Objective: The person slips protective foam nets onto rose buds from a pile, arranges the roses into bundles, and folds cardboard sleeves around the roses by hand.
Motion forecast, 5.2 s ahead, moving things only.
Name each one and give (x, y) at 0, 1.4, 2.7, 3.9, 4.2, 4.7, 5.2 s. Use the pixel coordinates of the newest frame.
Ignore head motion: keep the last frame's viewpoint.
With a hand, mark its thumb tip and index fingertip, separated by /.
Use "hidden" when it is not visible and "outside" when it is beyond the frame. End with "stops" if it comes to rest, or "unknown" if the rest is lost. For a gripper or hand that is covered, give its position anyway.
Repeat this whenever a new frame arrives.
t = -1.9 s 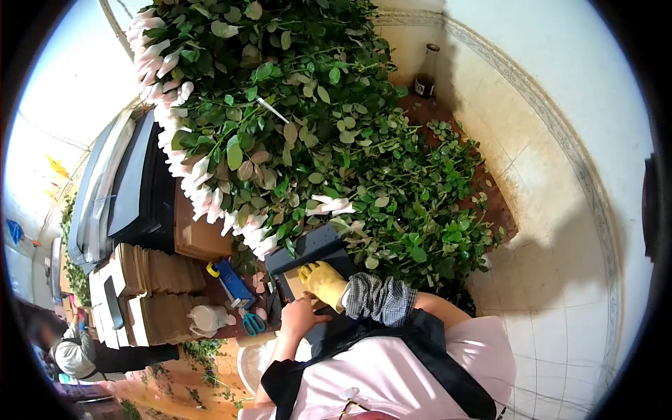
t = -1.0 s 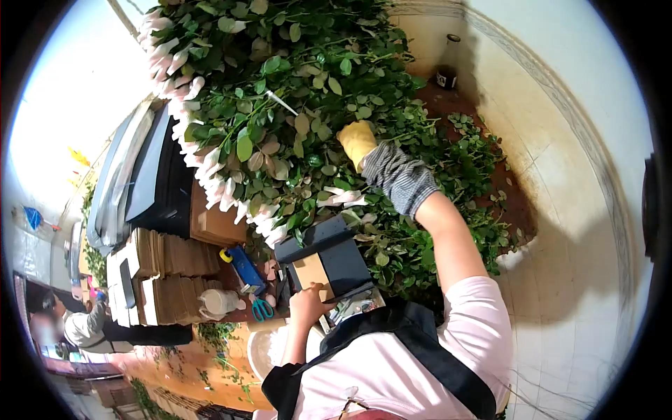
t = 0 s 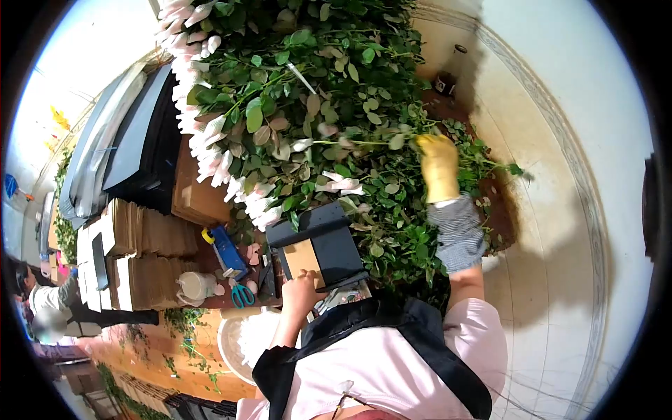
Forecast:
long-stemmed rose with netted bud: (399, 144) (408, 183) (408, 183) (408, 183) (408, 183) hidden hidden
pink rose with leafy stem: hidden (357, 131) (375, 265) (366, 270) (376, 264) stops
left hand: (326, 296)/(311, 281) (326, 295)/(313, 278) (316, 285)/(310, 277) (314, 285)/(310, 282) (311, 280)/(309, 261) (309, 282)/(306, 266) (309, 281)/(304, 270)
right hand: (423, 145)/(415, 141) (363, 139)/(360, 139) (382, 160)/(380, 139) (417, 238)/(412, 240) (399, 239)/(401, 234) (333, 101)/(332, 78) (325, 61)/(327, 70)

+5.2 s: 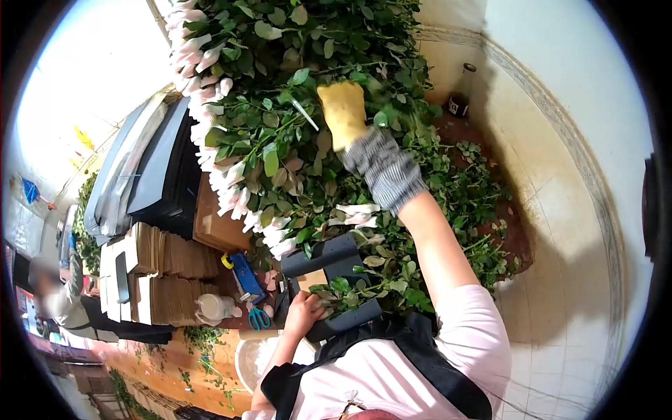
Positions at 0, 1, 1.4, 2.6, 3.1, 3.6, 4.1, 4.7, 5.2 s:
long-stemmed rose with netted bud: (304, 113) (308, 117) (324, 144) (303, 216) (333, 191) (342, 187) (397, 181) (406, 183) (400, 193)
right hand: (330, 99)/(332, 107) (317, 113)/(311, 109) (333, 141)/(333, 145) (322, 206)/(314, 201) (353, 181)/(354, 183) (390, 156)/(389, 170) (414, 179)/(416, 178) (418, 168)/(415, 154) (314, 43)/(316, 31)

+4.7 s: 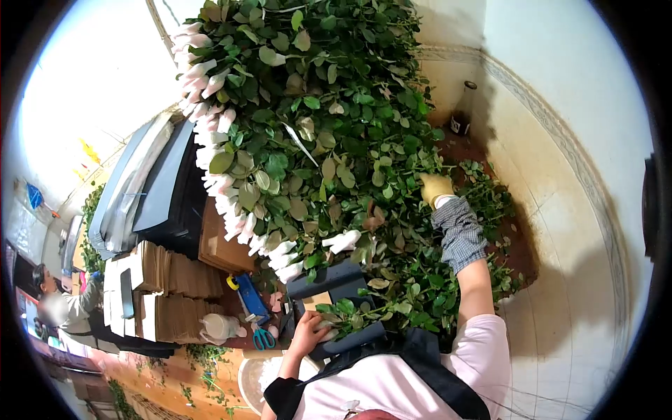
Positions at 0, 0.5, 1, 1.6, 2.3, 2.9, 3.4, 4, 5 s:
long-stemmed rose with netted bud: hidden (319, 66) (393, 165) (358, 262) (341, 277) (520, 201) (428, 209) (411, 212) (411, 212)
pink rose with leafy stem: hidden hidden hidden hidden hidden hidden hidden (324, 75) (404, 285)
left hand: (329, 329)/(324, 319) (328, 329)/(324, 318) (328, 330)/(323, 319) (339, 311)/(324, 278) (350, 297)/(334, 290) (322, 326)/(318, 311) (328, 337)/(322, 318) (328, 334)/(321, 315) (322, 330)/(321, 319)
right hand: (421, 190)/(418, 176) (317, 67)/(319, 54) (400, 163)/(387, 153) (372, 266)/(345, 253) (345, 271)/(338, 247) (514, 187)/(513, 167) (423, 212)/(426, 206) (325, 88)/(327, 69) (407, 282)/(404, 273)

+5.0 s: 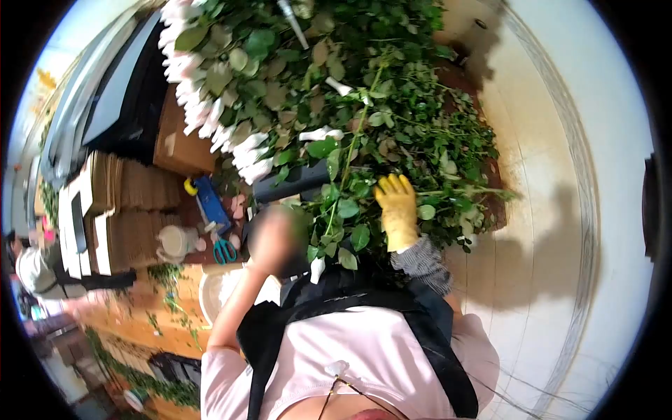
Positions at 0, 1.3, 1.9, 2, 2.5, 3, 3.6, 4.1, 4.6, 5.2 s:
pink rose with leafy stem: (388, 196) (371, 205) stops
long-stemmed rose with netted bud: (348, 168) (424, 141) (443, 129) (448, 123) (427, 121) stops
long-stemmed rose with netted bud: hidden hidden hidden hidden hidden outside outside outside (387, 88) (330, 99)
left hand: (291, 240)/(291, 228) (296, 238)/(286, 210) (299, 240)/(293, 215) (301, 239)/(296, 213) (300, 243)/(297, 213) (299, 242)/(290, 215) stops
right hand: (392, 193)/(390, 183) (403, 146)/(409, 126) (431, 135)/(431, 129) (432, 124)/(433, 119) (387, 32)/(385, 13) outside outside outside (377, 109)/(377, 103) (383, 165)/(371, 160)

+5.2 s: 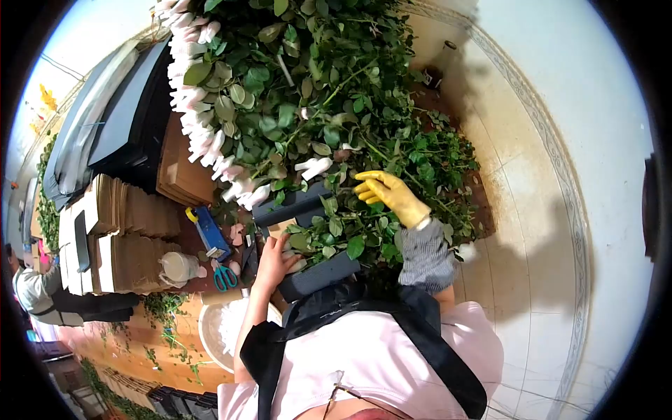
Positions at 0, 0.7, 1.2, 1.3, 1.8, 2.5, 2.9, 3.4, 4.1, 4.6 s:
pink rose with leafy stem: (383, 157) (434, 162) (368, 216) (370, 215) (356, 218) stops
pink rose with leafy stem: hidden hidden hidden hidden hidden hidden outside (292, 70) (285, 117) (358, 205)
white foam net sleeve: hidden (339, 145) (279, 225) (277, 227) hidden hidden hidden hidden hidden hidden
white foam net sleeve: hidden hidden hidden hidden hidden hidden hidden (172, 76) (175, 148) (268, 228)
right hand: (369, 181)/(358, 178) (477, 174)/(472, 159) (398, 216)/(387, 210) (396, 218)/(387, 212) (345, 141)/(330, 126) (354, 69)/(362, 47) outside (295, 71)/(306, 48) (293, 120)/(288, 117) (373, 202)/(367, 199)

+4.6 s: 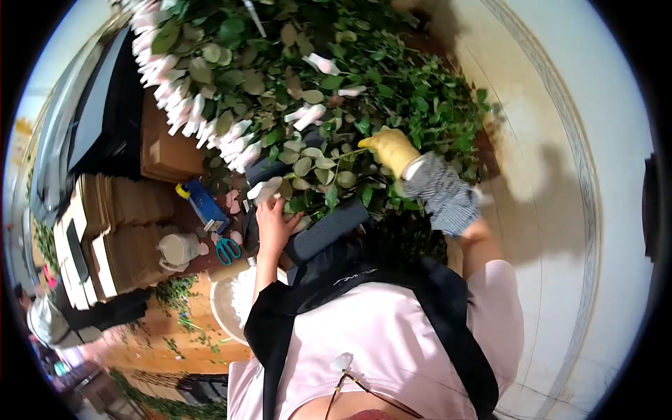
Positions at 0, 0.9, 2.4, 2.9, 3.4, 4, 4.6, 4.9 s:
pink rose with leafy stem: (362, 171) (362, 171) (336, 181) (334, 175) stops
pink rose with leafy stem: (357, 165) (357, 165) (357, 165) (344, 174) (340, 168) stops
pink rose with leafy stem: (357, 152) (361, 159) (338, 160) (338, 160) (339, 158) (331, 156) stops
white foam net sleeve: hidden (275, 194) (275, 194) (275, 194) (267, 228) hidden hidden hidden
white foam net sleeve: (265, 189) (275, 182) (279, 181) (279, 181) (279, 181) (222, 257) hidden hidden
left hand: (299, 213)/(284, 197) (282, 219)/(270, 204) (281, 205)/(272, 210) (276, 199)/(266, 206) (258, 207)/(254, 211) (219, 264)/(214, 268) (271, 198)/(268, 191) (270, 203)/(270, 197)
right hand: (374, 147)/(367, 144) (381, 153)/(373, 140) (301, 197)/(303, 190) (304, 190)/(303, 185) (302, 186)/(306, 186) (295, 176)/(297, 170) stops

